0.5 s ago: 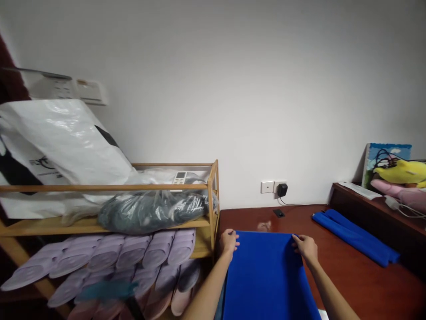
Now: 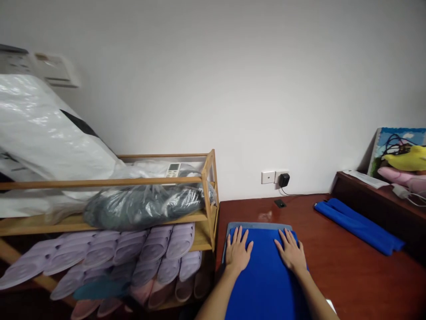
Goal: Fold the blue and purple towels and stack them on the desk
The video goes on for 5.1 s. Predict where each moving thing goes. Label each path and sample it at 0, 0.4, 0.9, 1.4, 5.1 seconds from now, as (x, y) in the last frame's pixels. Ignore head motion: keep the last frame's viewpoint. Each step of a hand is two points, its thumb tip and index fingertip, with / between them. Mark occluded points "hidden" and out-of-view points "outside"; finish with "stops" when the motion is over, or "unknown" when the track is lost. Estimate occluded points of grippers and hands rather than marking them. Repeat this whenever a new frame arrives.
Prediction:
blue towel: (265, 274) (267, 280) (269, 298) (264, 270) (263, 255)
blue towel: (353, 228) (353, 228) (353, 228) (353, 228) outside
left hand: (252, 242)/(248, 229) outside/(258, 289) outside/(257, 303) outside/(254, 290) outside
right hand: (274, 241)/(279, 230) (278, 302)/(278, 274) outside/(281, 294) (273, 304)/(276, 279) outside

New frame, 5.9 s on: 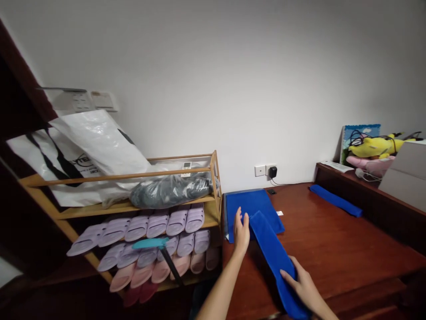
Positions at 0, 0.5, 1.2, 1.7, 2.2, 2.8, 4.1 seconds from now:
blue towel: (276, 258) (275, 263) (285, 265) (271, 274) (281, 269) (301, 273) (294, 280)
left hand: (246, 218)/(242, 211) (268, 270)/(263, 251) (291, 300)/(298, 282) (241, 292)/(246, 289) (263, 291)/(262, 276) (297, 294)/(294, 264) (222, 279)/(229, 278)
right hand: (286, 274)/(284, 260) (280, 265)/(278, 264) (283, 267)/(280, 253) (284, 277)/(284, 262) (296, 276)/(293, 256) (328, 274)/(324, 254) (342, 258)/(341, 258)

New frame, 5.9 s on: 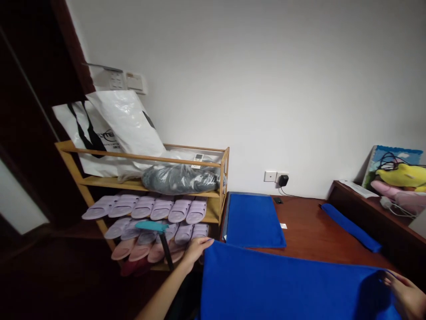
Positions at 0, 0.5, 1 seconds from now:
blue towel: (293, 289) (285, 265) (278, 264)
left hand: (216, 240)/(216, 244) (219, 223)/(218, 225) (225, 223)/(225, 218)

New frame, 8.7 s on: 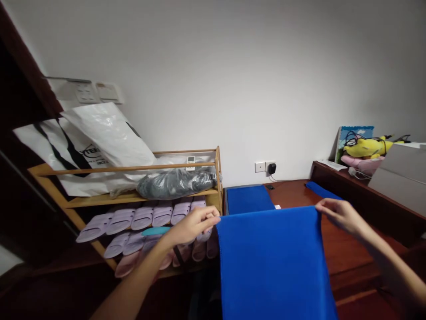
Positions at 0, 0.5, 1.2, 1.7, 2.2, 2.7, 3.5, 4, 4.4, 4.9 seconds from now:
blue towel: (273, 265) (260, 241) (257, 241) (264, 265) (266, 284) (269, 279) (268, 247) (261, 241) (258, 241) (255, 236)
right hand: (316, 206)/(317, 212) (282, 205)/(282, 210) (265, 218)/(267, 209) (273, 246)/(275, 232) (291, 260)/(286, 251) (308, 251)/(307, 249) (314, 202)/(309, 199) (289, 192)/(288, 195) (277, 194)/(278, 195) (267, 199)/(267, 198)

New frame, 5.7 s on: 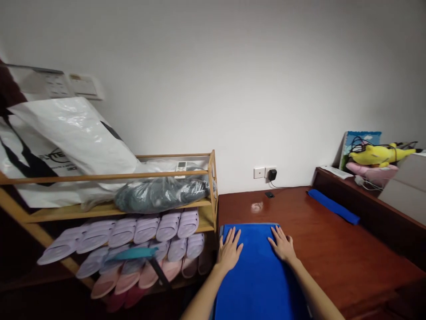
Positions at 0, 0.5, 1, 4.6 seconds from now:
blue towel: (258, 271) (259, 298) (261, 300) hidden
blue towel: (333, 206) (333, 206) (333, 206) (334, 215)
grey towel: (222, 231) (231, 242) (230, 245) hidden
left hand: (242, 244)/(241, 231) (238, 272)/(236, 253) (239, 277)/(236, 256) (239, 283)/(242, 261)
right hand: (270, 237)/(273, 228) (304, 291)/(299, 284) outside (328, 228)/(331, 225)

